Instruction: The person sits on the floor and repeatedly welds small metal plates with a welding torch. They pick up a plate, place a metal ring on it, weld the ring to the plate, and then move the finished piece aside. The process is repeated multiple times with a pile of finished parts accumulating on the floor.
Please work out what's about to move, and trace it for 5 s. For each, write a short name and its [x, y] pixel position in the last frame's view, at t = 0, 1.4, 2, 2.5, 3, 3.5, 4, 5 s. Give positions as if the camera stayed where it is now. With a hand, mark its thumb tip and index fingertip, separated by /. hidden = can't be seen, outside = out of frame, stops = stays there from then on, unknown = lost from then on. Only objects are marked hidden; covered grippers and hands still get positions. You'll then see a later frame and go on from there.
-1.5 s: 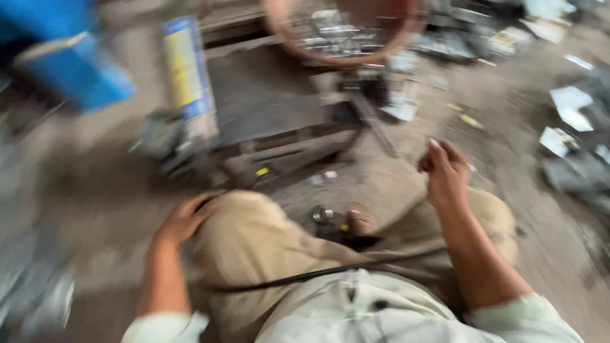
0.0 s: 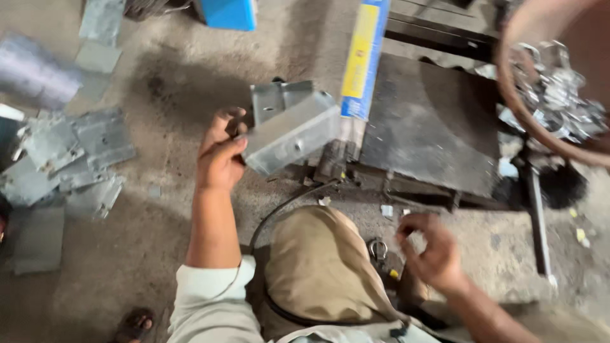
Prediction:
rectangular sheet-metal tray plate: [292, 133] [449, 201] [449, 201] [430, 197] [426, 196] [423, 189] [430, 189] [473, 182]
metal ring with clip: hidden [485, 77] [435, 167] [406, 155] [411, 151] [405, 145] [408, 147] [414, 157]
steel ball-peen hammer: [538, 214] [538, 214] [538, 214] [492, 168] [488, 192] [483, 230] [487, 225] [551, 210]
left hand: [248, 139]/[247, 109] [487, 107]/[481, 78] [434, 148]/[433, 149] [410, 139]/[404, 136] [417, 134]/[405, 134] [412, 132]/[403, 128] [415, 137]/[407, 130] [425, 143]/[423, 139]
right hand: [399, 236]/[402, 225] [444, 215]/[453, 189] [460, 202]/[488, 183] [481, 193]/[491, 181] outside [475, 260]/[487, 236] [477, 238]/[476, 233] [513, 233]/[525, 216]

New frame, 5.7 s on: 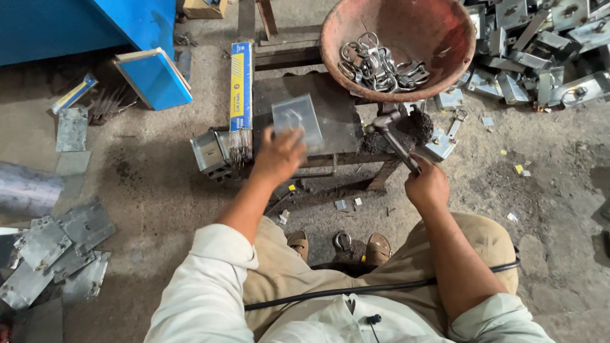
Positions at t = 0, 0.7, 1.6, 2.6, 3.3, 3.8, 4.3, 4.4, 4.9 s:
black welding electrode holder with cable: hidden hidden [520, 246] [419, 134] [361, 147] [360, 145] [355, 145] stops
left hand: [305, 151]/[307, 141] [300, 113]/[301, 108] [297, 111]/[298, 106] [297, 112]/[300, 108] [298, 114]/[297, 109] [300, 110]/[297, 107] [298, 110]/[297, 108] [297, 110]/[297, 108] [292, 114]/[295, 106]
right hand: [415, 173]/[414, 152] [452, 176]/[461, 161] [518, 243]/[505, 241] [423, 138]/[434, 122] [353, 165]/[371, 143] [351, 161]/[367, 141] [345, 164]/[359, 141] stops

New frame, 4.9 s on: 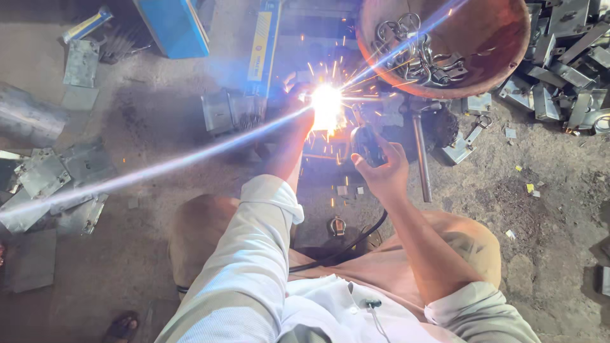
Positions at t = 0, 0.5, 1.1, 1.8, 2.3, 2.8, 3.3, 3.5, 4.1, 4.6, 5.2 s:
rectangular sheet-metal tray plate: [322, 101] [319, 106] [316, 104] [325, 96] [343, 119] [348, 129] [338, 125] [344, 117] stops
metal ring with clip: hidden [320, 105] [317, 98] [329, 82] [343, 117] [346, 129] [341, 121] hidden hidden hidden [344, 117]
black welding electrode holder with cable: [368, 140] [399, 128] [411, 135] [427, 142] [420, 148] [410, 150] [398, 152] [393, 147] [395, 148] [395, 144] [415, 139]
left hand: [308, 97]/[313, 89] [307, 92]/[299, 85] [346, 130]/[299, 111] [294, 126]/[324, 117] [318, 148]/[309, 97] [309, 145]/[298, 99] [310, 151]/[302, 102] [313, 149]/[306, 99] [312, 147]/[306, 97] stops
right hand: [355, 158]/[372, 132] [398, 140]/[402, 125] [420, 135]/[413, 125] [441, 142]/[439, 132] [419, 140]/[416, 139] unknown

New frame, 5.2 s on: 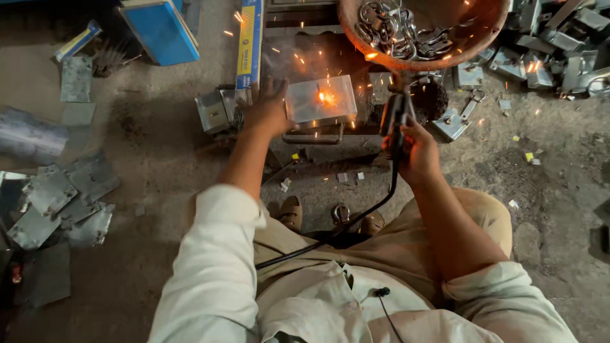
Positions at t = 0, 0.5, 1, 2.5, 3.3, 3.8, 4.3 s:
rectangular sheet-metal tray plate: [320, 100] [322, 101] [322, 101] [322, 101] [322, 101] [336, 96] [335, 99]
metal ring with clip: [323, 97] [323, 95] [323, 95] [323, 95] [323, 95] [333, 92] [338, 95]
black welding electrode holder with cable: [396, 114] [321, 152] [311, 150] [312, 146] [305, 151] [569, 194] [533, 284]
left hand: [298, 128]/[288, 83] [358, 218]/[359, 204] [355, 203]/[353, 189] [345, 200]/[353, 176] [351, 198]/[353, 182] [321, 130]/[304, 82] [309, 123]/[311, 93]
right hand: [404, 126]/[399, 112] [328, 178]/[326, 145] [311, 167]/[310, 138] [314, 164]/[313, 135] [313, 177]/[311, 136] outside/[562, 184] [548, 290]/[511, 281]

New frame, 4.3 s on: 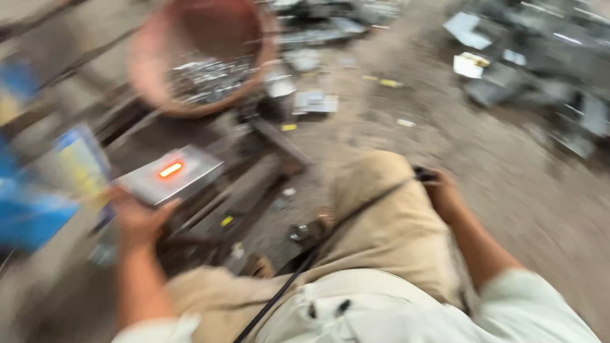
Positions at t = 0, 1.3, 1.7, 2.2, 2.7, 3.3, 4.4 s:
rectangular sheet-metal tray plate: [172, 174] [549, 80] hidden hidden hidden hidden hidden
metal ring with clip: [171, 170] [549, 79] hidden hidden hidden hidden hidden
rectangular sheet-metal tray plate: [92, 266] [92, 266] [92, 266] [92, 266] [92, 266] [67, 328] [184, 214]
left hand: [175, 204]/[147, 185] [177, 276]/[163, 271] outside [182, 295]/[172, 296] [136, 279]/[129, 279] [56, 338]/[43, 337] [196, 233]/[182, 215]
right hand: [434, 172]/[413, 184] [396, 137]/[391, 146] [253, 219]/[256, 216] [238, 237]/[237, 228] [250, 227]/[251, 219] [234, 234]/[233, 224] [228, 214]/[228, 194]

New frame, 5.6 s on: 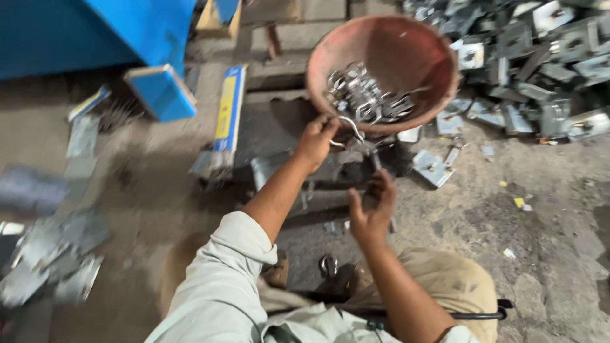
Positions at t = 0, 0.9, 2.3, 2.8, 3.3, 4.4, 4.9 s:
steel ball-peen hammer: [377, 170] [366, 167] [320, 203] [362, 173] [374, 169] [370, 184] [370, 184]
black welding electrode holder with cable: hidden hidden hidden hidden hidden [540, 269] [408, 175]
rectangular sheet-metal tray plate: [270, 171] [266, 188] [285, 176] [255, 166] [277, 155] [281, 151] [282, 151]
metal ring with clip: [347, 133] [272, 162] [286, 163] [266, 155] [285, 146] stops
left hand: [336, 120]/[341, 121] [272, 149]/[268, 148] [279, 151]/[275, 146] [259, 147]/[252, 146] [287, 159]/[284, 148] [284, 140]/[283, 136] [283, 140]/[282, 135]
right hand: [352, 191]/[380, 173] [372, 201]/[379, 199] [337, 232]/[346, 230] [384, 206]/[397, 196] [388, 202]/[395, 185] [534, 271]/[545, 258] [420, 178]/[417, 164]

